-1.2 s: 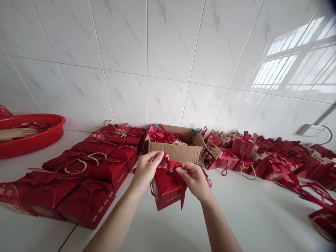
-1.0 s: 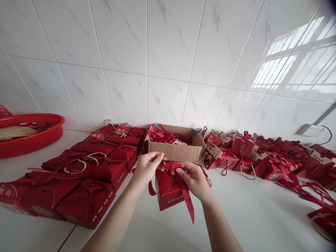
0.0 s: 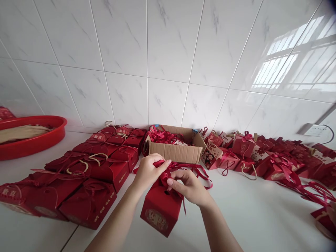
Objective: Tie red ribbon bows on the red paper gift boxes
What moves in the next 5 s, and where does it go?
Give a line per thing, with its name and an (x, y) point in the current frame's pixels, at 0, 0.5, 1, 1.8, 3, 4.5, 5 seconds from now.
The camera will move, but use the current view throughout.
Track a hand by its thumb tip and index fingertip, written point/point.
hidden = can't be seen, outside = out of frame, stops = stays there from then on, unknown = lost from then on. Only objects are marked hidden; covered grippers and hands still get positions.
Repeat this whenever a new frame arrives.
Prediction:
red paper gift box: (162, 206) (173, 188) (174, 188) (173, 185) (171, 189) (173, 196) (168, 197)
red satin ribbon: (168, 176) (176, 165) (175, 165) (177, 166) (175, 167) (173, 179) (173, 176)
left hand: (171, 161)/(167, 168) (176, 166)/(176, 168) (177, 170)/(175, 171) (170, 165)/(172, 168) (173, 161)/(167, 152) (170, 176)/(174, 179) (170, 177)/(174, 178)
right hand: (169, 179)/(168, 192) (177, 168)/(177, 178) (179, 166)/(179, 165) (177, 167)/(174, 169) (177, 166)/(175, 171) (178, 180)/(185, 188) (177, 178)/(177, 176)

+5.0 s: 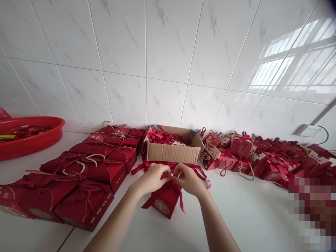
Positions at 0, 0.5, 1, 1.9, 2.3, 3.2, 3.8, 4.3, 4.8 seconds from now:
red paper gift box: (166, 198) (164, 196) (171, 193) (171, 193) (173, 196) (174, 188) (178, 191) stops
red satin ribbon: (171, 177) (170, 180) (171, 178) (171, 179) (173, 181) (178, 171) (181, 172) stops
left hand: (168, 178)/(172, 179) (162, 173)/(167, 175) (163, 180)/(164, 182) (170, 170)/(168, 176) (176, 175)/(168, 183) (176, 164)/(168, 169) (181, 171)/(170, 175) stops
right hand: (175, 178)/(175, 177) (179, 187)/(171, 183) (179, 176)/(173, 173) (177, 187)/(167, 191) (185, 184)/(174, 192) (184, 165)/(191, 167) (186, 164)/(193, 165) (185, 165)/(196, 165) (188, 165)/(202, 168)

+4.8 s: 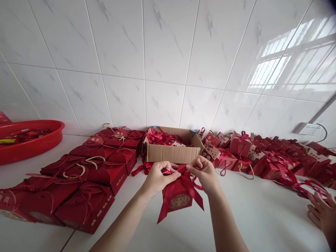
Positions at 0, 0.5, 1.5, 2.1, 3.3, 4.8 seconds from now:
red paper gift box: (177, 193) (169, 196) (172, 199) (174, 197) hidden (255, 195)
red satin ribbon: (182, 174) (174, 176) (173, 179) (176, 175) hidden (256, 184)
red paper gift box: (110, 176) (110, 176) (110, 176) (110, 176) (110, 176) (136, 196)
left hand: (180, 173)/(168, 176) (166, 160)/(172, 171) (175, 167)/(175, 182) (176, 170)/(180, 173) (159, 172)/(165, 166) (152, 198)/(157, 166)
right hand: (186, 166)/(201, 168) (188, 167)/(199, 170) (181, 181)/(174, 176) (180, 175)/(176, 170) unknown

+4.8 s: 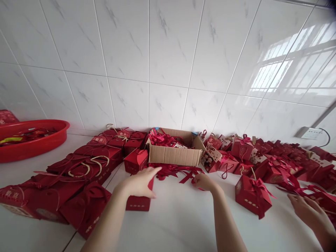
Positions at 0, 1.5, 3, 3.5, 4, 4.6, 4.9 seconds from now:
red paper gift box: (139, 196) (148, 195) (148, 195) (156, 190) (160, 189) (162, 192) (162, 192)
red satin ribbon: (195, 179) (175, 168) hidden (213, 196) (184, 208) (180, 205) (181, 203)
left hand: (154, 198)/(160, 167) (127, 158)/(120, 174) (150, 172)/(151, 167) (159, 186)/(151, 177) (162, 180)/(165, 173) (164, 183)/(169, 178) (165, 179)/(167, 181)
right hand: (194, 186)/(196, 186) (238, 169)/(238, 181) unknown

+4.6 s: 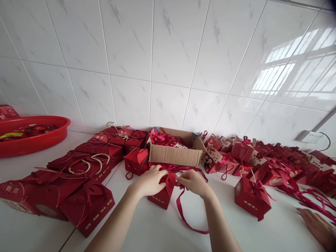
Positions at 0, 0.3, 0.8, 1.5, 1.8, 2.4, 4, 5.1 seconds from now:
red paper gift box: (162, 191) (162, 192) (162, 192) (165, 190) (171, 190) (172, 195) stops
red satin ribbon: (180, 205) (181, 203) (179, 198) (191, 182) (184, 185) (172, 180) (160, 183) (175, 178)
left hand: (164, 183)/(169, 178) (165, 178)/(167, 180) (169, 172)/(170, 177) (159, 178)/(158, 180) (162, 177)/(162, 180) (163, 180)/(165, 182) (159, 167)/(160, 167) (138, 169)/(141, 170)
right hand: (175, 178)/(180, 189) (174, 179)/(180, 188) (177, 175)/(175, 174) (221, 169)/(218, 174) (181, 172)/(181, 176) (174, 179)/(174, 184) unknown

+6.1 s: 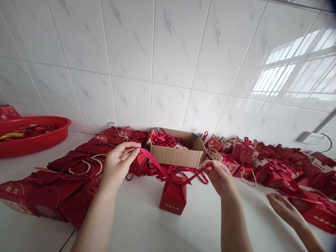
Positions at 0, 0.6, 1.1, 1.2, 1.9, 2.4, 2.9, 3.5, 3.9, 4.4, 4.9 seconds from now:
red paper gift box: (173, 195) (166, 201) (166, 202) (166, 202) (166, 203) (166, 219) stops
red satin ribbon: (171, 178) (169, 185) (174, 187) (174, 187) (174, 190) (176, 202) (181, 200) (177, 182) (177, 184) (175, 172) (167, 200)
left hand: (141, 149)/(139, 147) (138, 153)/(135, 151) (149, 155)/(148, 153) (146, 152)/(147, 154) (155, 156)/(151, 155) (152, 159)/(149, 156) (169, 170)/(168, 164) (181, 176)/(176, 179) (173, 169)/(173, 166) (164, 162)/(165, 162) (120, 185)/(125, 180)
right hand: (213, 161)/(210, 172) (216, 177)/(197, 168) (207, 175)/(204, 167) (207, 172)/(204, 166) (208, 172)/(205, 164) (209, 173)/(210, 167) (196, 173)/(197, 162) (184, 180)/(178, 178) (185, 183)/(180, 184) (193, 176)/(187, 175) (214, 195)/(214, 198)

